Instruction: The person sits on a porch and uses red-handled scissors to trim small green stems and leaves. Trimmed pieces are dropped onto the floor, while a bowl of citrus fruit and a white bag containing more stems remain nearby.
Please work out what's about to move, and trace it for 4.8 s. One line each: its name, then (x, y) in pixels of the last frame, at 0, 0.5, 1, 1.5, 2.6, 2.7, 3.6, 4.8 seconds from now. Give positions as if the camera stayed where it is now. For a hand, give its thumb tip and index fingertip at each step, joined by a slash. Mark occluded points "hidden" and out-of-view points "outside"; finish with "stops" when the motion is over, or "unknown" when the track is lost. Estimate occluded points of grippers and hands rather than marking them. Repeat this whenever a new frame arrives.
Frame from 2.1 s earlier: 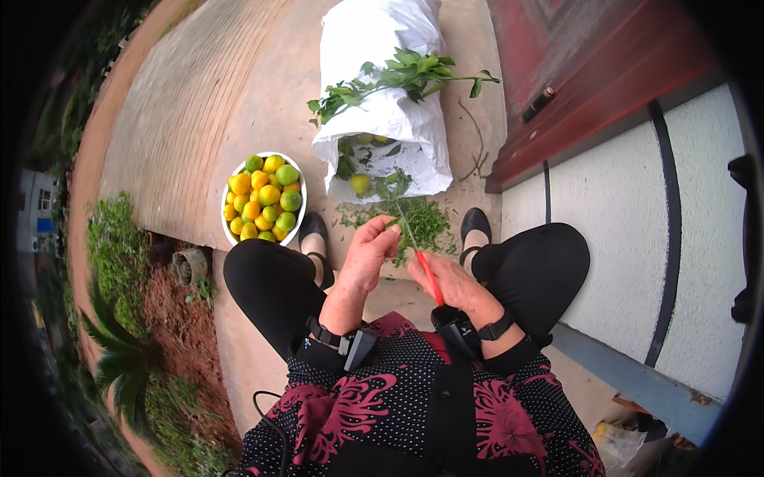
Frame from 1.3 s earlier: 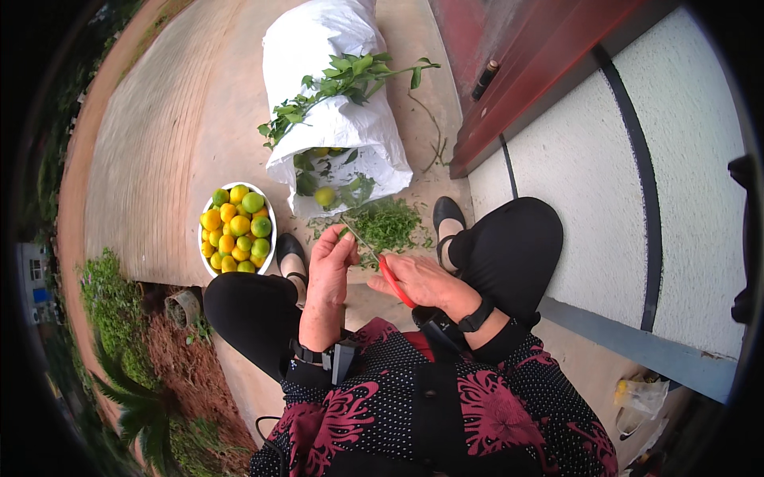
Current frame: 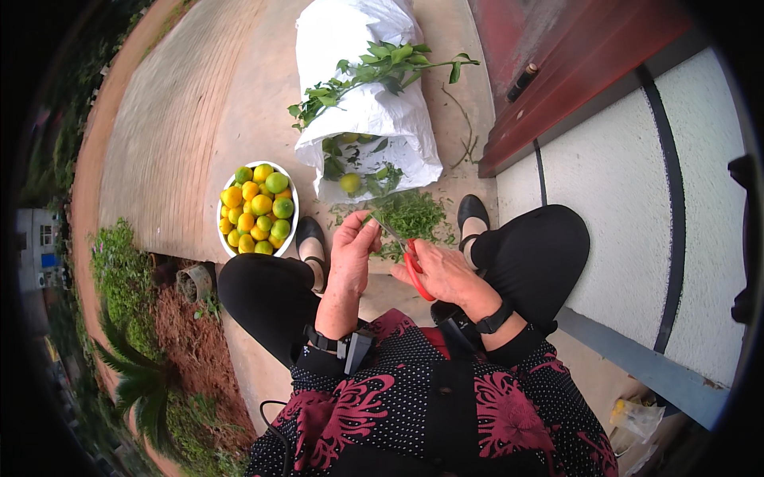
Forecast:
right hand: (392, 273)/(419, 256) (399, 265)/(421, 263) (398, 263)/(422, 261) (394, 271)/(418, 263) (397, 270)/(424, 252) (397, 269)/(424, 251) (400, 262)/(422, 261) (399, 258)/(419, 258)

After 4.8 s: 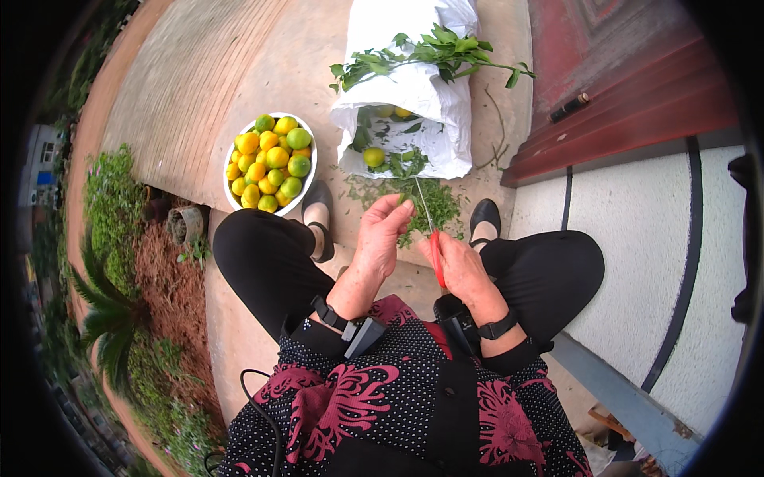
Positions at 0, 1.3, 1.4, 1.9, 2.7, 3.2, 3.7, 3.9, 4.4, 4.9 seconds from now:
left hand: (406, 203)/(407, 202) (410, 203)/(411, 205) (411, 203)/(412, 205) (413, 202)/(411, 206) (416, 205)/(415, 209) (421, 208)/(421, 210) (422, 208)/(423, 210) (421, 209)/(422, 211) (414, 202)/(415, 205) (418, 207)/(418, 212)

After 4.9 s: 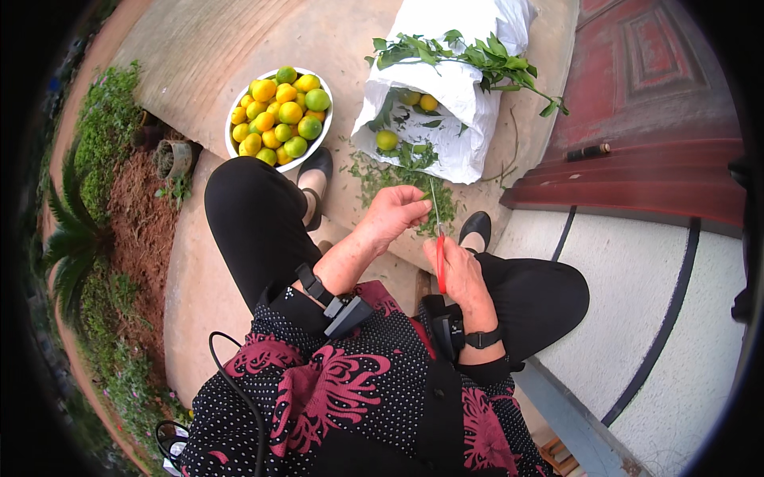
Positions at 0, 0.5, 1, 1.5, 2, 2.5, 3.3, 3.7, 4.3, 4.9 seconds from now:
red-handled scissors: (441, 236) (437, 240) (484, 225) (464, 227) (496, 225) (446, 235) (442, 238) stops
small bunch of green leaves: (427, 197) (422, 195) (411, 177) (439, 241) (414, 175) (420, 184) (426, 197) (425, 190) (426, 197) (423, 196)
left hand: (430, 203)/(429, 207) (421, 202)/(420, 202) (410, 190)/(411, 190) (437, 245)/(432, 244) (414, 185)/(416, 182) (416, 192)/(419, 187) (423, 205)/(427, 200) (421, 197)/(425, 193) (422, 204)/(424, 201) (420, 202)/(422, 202)
right hand: (426, 244)/(440, 254) (425, 245)/(435, 259) (456, 229)/(457, 234) (442, 236)/(447, 240) (475, 225)/(470, 231) (423, 255)/(450, 241) (426, 251)/(444, 253) (428, 255)/(440, 251) (423, 256)/(446, 251) (423, 252)/(441, 257)

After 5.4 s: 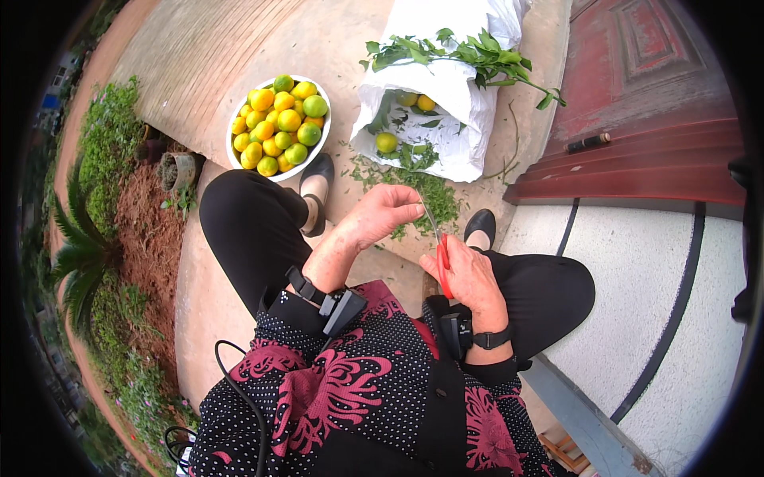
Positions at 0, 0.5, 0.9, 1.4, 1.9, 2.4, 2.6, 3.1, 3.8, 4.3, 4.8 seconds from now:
small bunch of green leaves: (424, 204) (423, 204) (418, 212) (419, 209) (421, 183) (430, 189) (433, 192) (437, 193) (435, 190) (436, 191) (441, 210)
left hand: (422, 210)/(423, 211) (420, 211)/(421, 211) (415, 218)/(416, 216) (416, 214)/(414, 214) (417, 188)/(416, 186) (426, 192)/(426, 190) (426, 193)/(428, 192) (433, 196)/(438, 199) (434, 197)/(437, 197) (434, 198)/(437, 199) (439, 215)/(441, 216)
right hand: (422, 257)/(449, 253) (426, 256)/(448, 256) (425, 261)/(452, 252) (431, 255)/(451, 254) (423, 250)/(431, 250) (429, 239)/(425, 256) (433, 236)/(429, 255) (433, 241)/(435, 250) (425, 253)/(433, 236) (432, 246)/(437, 253) (427, 268)/(445, 235)

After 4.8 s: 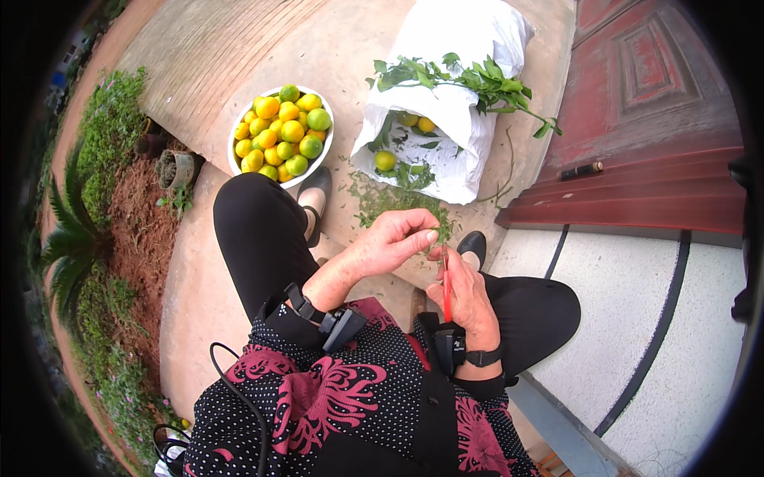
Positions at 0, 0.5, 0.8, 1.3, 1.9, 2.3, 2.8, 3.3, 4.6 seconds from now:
red-handled scissors: (446, 265) (447, 265) (445, 260) (465, 255) (493, 251) (495, 251) (461, 257) (448, 257) (441, 256)
small bunch of green leaves: (438, 231) (437, 232) (436, 227) (442, 259) (451, 252) (451, 255) (422, 207) (431, 219) (432, 217)
left hand: (436, 236)/(438, 237) (433, 238)/(434, 242) (433, 231)/(433, 237) (436, 273)/(431, 272) (445, 255)/(453, 244) (446, 251)/(450, 248) (422, 206)/(423, 213) (430, 218)/(433, 221) (431, 216)/(433, 220)
right hand: (421, 286)/(439, 255) (427, 286)/(443, 272) (428, 279)/(440, 275) (439, 262)/(440, 267) (459, 254)/(457, 255) (460, 254)/(457, 254) (431, 273)/(463, 249) (418, 278)/(454, 253) (422, 274)/(436, 273)

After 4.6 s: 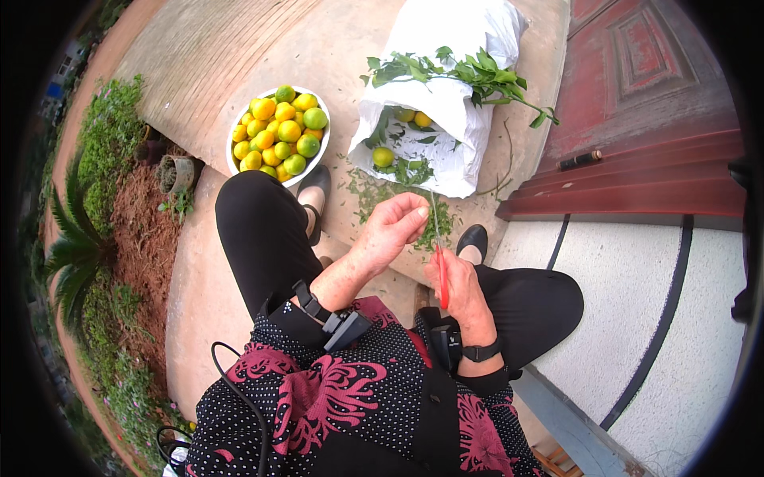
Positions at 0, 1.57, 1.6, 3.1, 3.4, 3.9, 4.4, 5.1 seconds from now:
left hand: (427, 208)/(430, 212) (426, 209)/(427, 215) (426, 209)/(427, 215) (423, 210)/(425, 215) (423, 212)/(425, 214) (424, 212)/(425, 216) (416, 207)/(420, 213) (409, 219)/(412, 226)

